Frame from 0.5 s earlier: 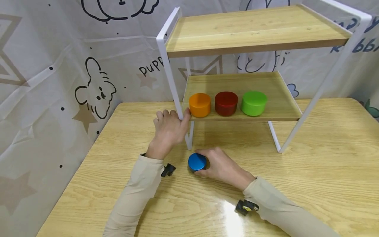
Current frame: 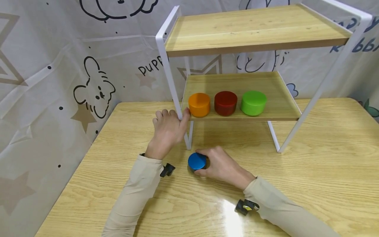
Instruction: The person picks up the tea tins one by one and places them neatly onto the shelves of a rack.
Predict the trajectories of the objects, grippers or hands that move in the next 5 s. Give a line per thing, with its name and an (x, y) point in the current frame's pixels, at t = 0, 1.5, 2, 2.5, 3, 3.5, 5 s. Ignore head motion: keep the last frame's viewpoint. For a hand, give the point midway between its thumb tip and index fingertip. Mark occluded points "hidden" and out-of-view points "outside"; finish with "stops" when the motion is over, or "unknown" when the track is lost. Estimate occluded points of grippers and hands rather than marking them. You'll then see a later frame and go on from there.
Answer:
blue round tea tin: (197, 162) (200, 157) (204, 154) (209, 150) (212, 149) (237, 136) (284, 102)
right hand: (195, 161) (198, 156) (201, 153) (206, 150) (210, 149) (231, 137) (279, 105)

